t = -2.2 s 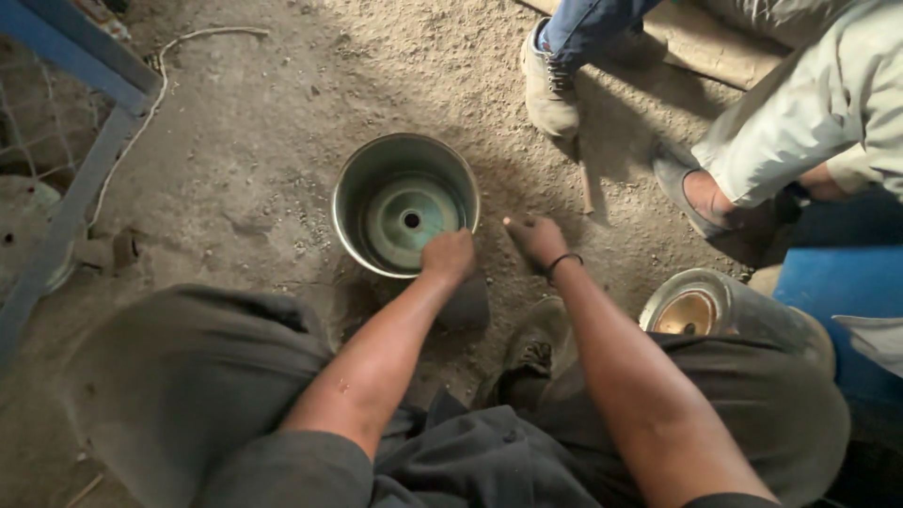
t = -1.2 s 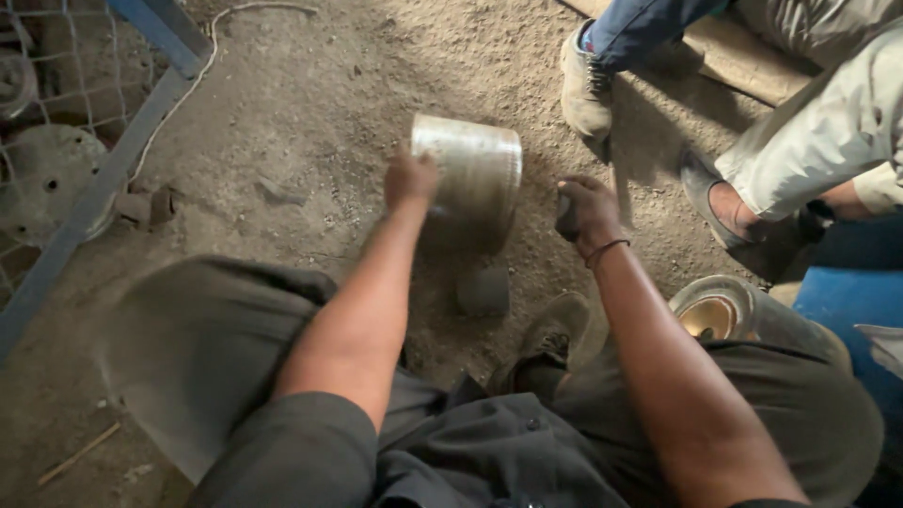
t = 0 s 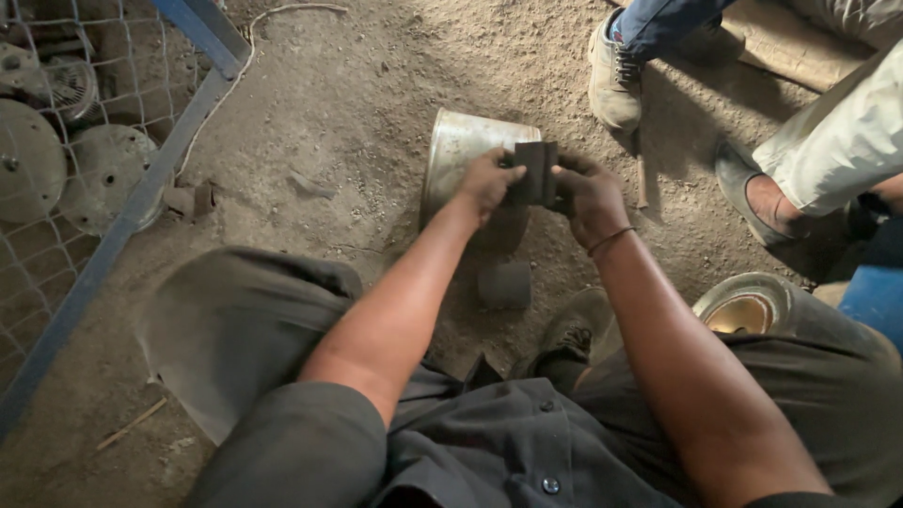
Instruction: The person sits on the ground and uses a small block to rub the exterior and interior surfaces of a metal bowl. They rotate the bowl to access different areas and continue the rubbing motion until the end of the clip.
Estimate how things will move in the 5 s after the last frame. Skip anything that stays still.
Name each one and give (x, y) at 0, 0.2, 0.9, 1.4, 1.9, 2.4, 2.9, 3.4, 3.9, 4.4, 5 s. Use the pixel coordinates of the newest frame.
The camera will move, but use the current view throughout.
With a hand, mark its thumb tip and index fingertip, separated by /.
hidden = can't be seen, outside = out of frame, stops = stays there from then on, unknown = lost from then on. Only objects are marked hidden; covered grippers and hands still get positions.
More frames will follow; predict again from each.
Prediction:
metal bowl: (480, 181) (480, 181) (480, 178) (484, 173) (491, 178) (489, 187) (487, 205) (490, 203) stops
small dark sanding block: (533, 174) (540, 170) (508, 154) (521, 179) (521, 165) (512, 160) (508, 164) hidden hidden hidden hidden
left hand: (528, 166)/(527, 159) (527, 161)/(528, 157) (507, 138)/(509, 141) (519, 172)/(509, 172) (480, 213)/(477, 129) (464, 194)/(462, 146) (447, 182)/(455, 151) (449, 208)/(455, 148) (452, 221)/(452, 144) (453, 195)/(451, 136) (455, 212)/(442, 137)
right hand: (558, 167)/(551, 155) (560, 165)/(554, 154) (517, 194)/(530, 150) (524, 211)/(523, 172) (519, 175)/(525, 151) (510, 162)/(507, 147) (502, 167)/(500, 152) (515, 158)/(520, 146) (504, 169)/(503, 161) (485, 184)/(482, 161) (504, 167)/(503, 148)

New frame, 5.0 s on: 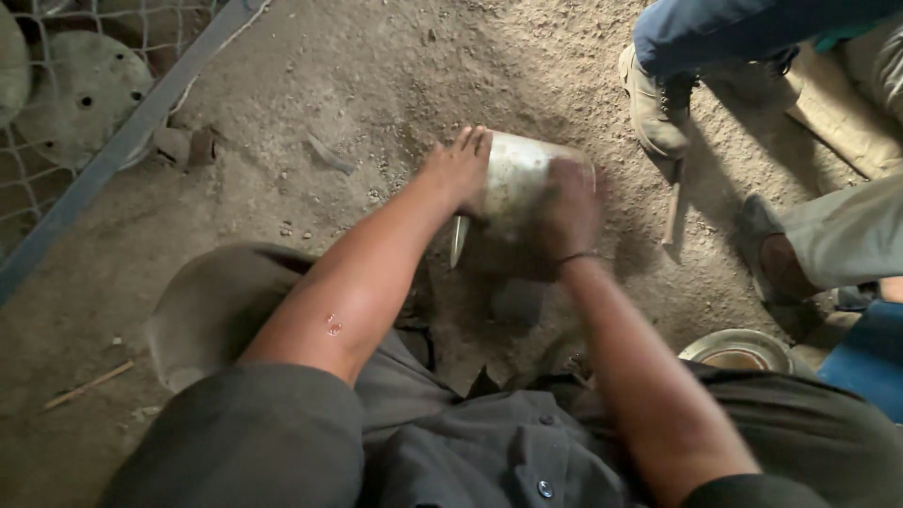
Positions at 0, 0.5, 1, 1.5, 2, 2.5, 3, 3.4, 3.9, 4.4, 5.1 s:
left hand: (479, 215)/(481, 131) (481, 215)/(480, 125) (481, 225)/(479, 133) (485, 222)/(480, 128) (487, 230)/(481, 130) (494, 227)/(478, 126) (496, 225)/(477, 127) (494, 223)/(476, 129) (500, 227)/(479, 131) stops
right hand: (544, 183)/(548, 161) (547, 180)/(552, 154) (565, 176)/(563, 164) (562, 181)/(563, 163) (564, 182)/(565, 160) (554, 173)/(553, 155) (550, 179)/(546, 158) (554, 176)/(556, 155) (551, 183)/(550, 162) (545, 180)/(539, 163) (544, 213)/(544, 188)

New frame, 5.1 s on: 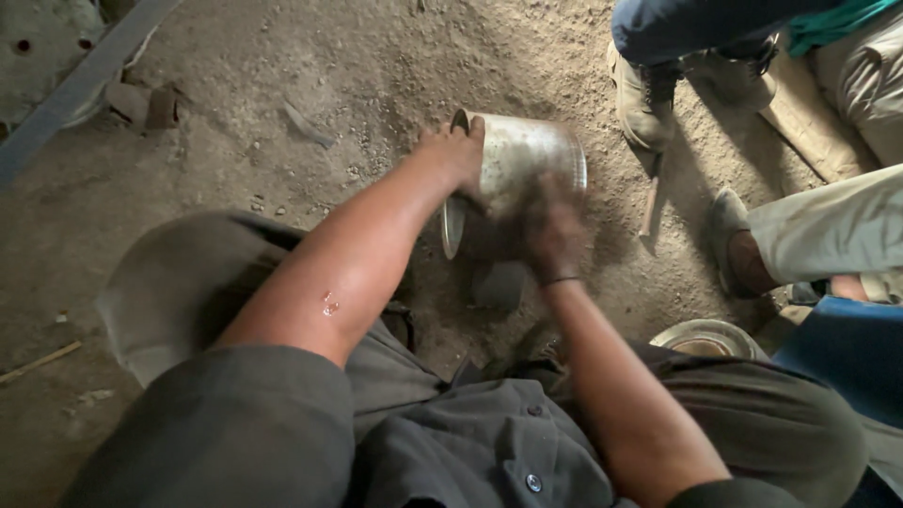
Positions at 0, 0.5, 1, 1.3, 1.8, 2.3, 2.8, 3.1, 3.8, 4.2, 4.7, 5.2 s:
small dark sanding block: hidden (551, 204) (515, 190) (493, 181) (484, 191) (480, 187) (485, 179) (485, 181) (485, 188) (485, 191) hidden hidden
left hand: (484, 214)/(474, 112) (486, 217)/(475, 114) (485, 215)/(474, 114) (481, 209)/(477, 111) (463, 218)/(482, 115) (463, 209)/(482, 114) (462, 196)/(478, 119) (468, 213)/(473, 129) (463, 219)/(474, 123) (461, 211)/(476, 120) (463, 221)/(475, 122) (465, 225)/(475, 123)
right hand: (530, 197)/(532, 172) (547, 188)/(555, 157) (544, 173)/(543, 153) (502, 184)/(503, 159) (502, 207)/(496, 172) (492, 206)/(490, 171) (479, 206)/(480, 170) (525, 180)/(522, 160) (518, 206)/(520, 176) (495, 211)/(494, 181) (501, 207)/(501, 177) (514, 205)/(518, 177)

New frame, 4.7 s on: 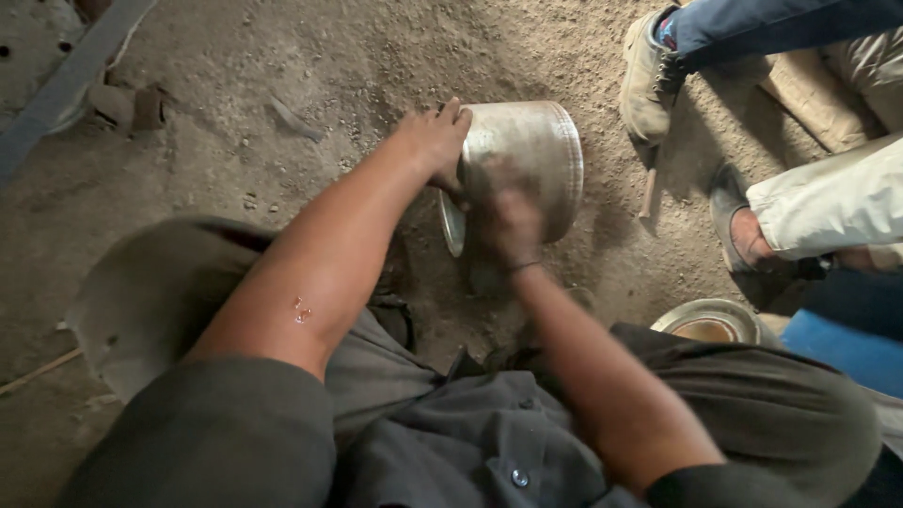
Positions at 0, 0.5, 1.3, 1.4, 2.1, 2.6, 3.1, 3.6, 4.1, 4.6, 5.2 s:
small dark sanding block: hidden hidden hidden (477, 177) (566, 158) (574, 156) (554, 146) (568, 142) (562, 142) (557, 142) hidden
right hand: (496, 193)/(494, 163) (509, 190)/(512, 162) (507, 187)/(500, 156) (495, 196)/(491, 170) (553, 164)/(561, 138) (565, 165)/(570, 136) (538, 163)/(545, 131) (559, 149)/(556, 132) (565, 151)/(566, 130) (547, 158)/(544, 132) (510, 181)/(507, 154)

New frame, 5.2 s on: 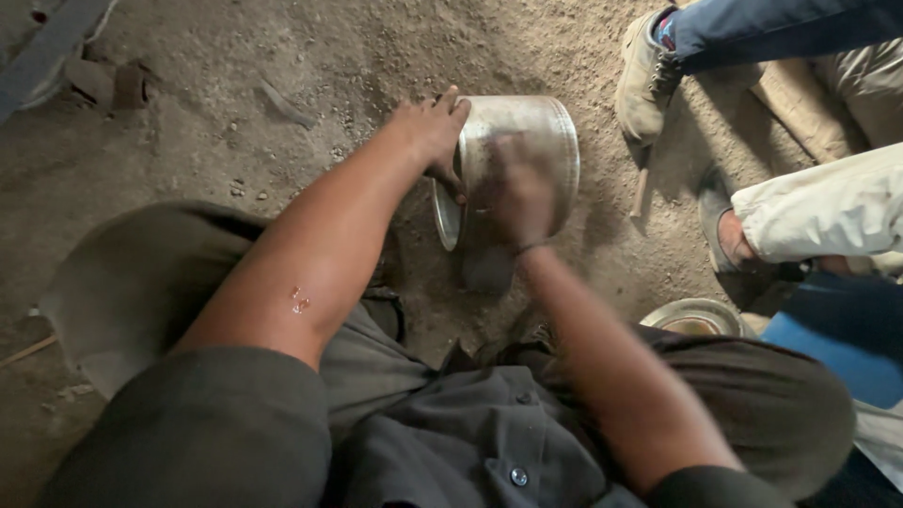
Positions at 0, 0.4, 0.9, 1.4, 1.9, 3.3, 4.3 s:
right hand: (505, 175)/(504, 148) (561, 160)/(565, 135) (540, 161)/(545, 138) (537, 156)/(539, 136) (547, 155)/(548, 129) (554, 155)/(559, 127) (547, 154)/(550, 130)

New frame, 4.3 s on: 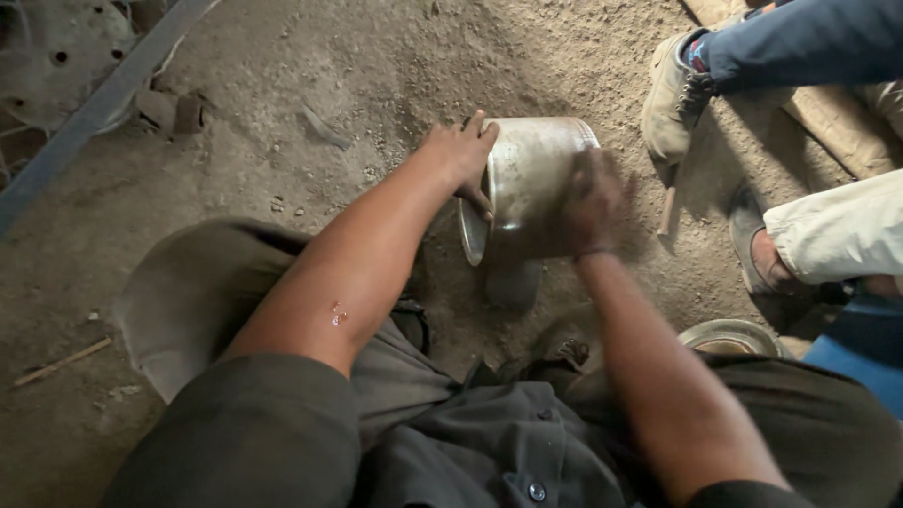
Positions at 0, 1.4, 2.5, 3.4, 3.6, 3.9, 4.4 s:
right hand: (572, 174)/(574, 151) (511, 200)/(514, 170) (552, 170)/(552, 153) (508, 210)/(509, 178) (577, 167)/(584, 143) (501, 211)/(509, 178) (509, 214)/(508, 180)

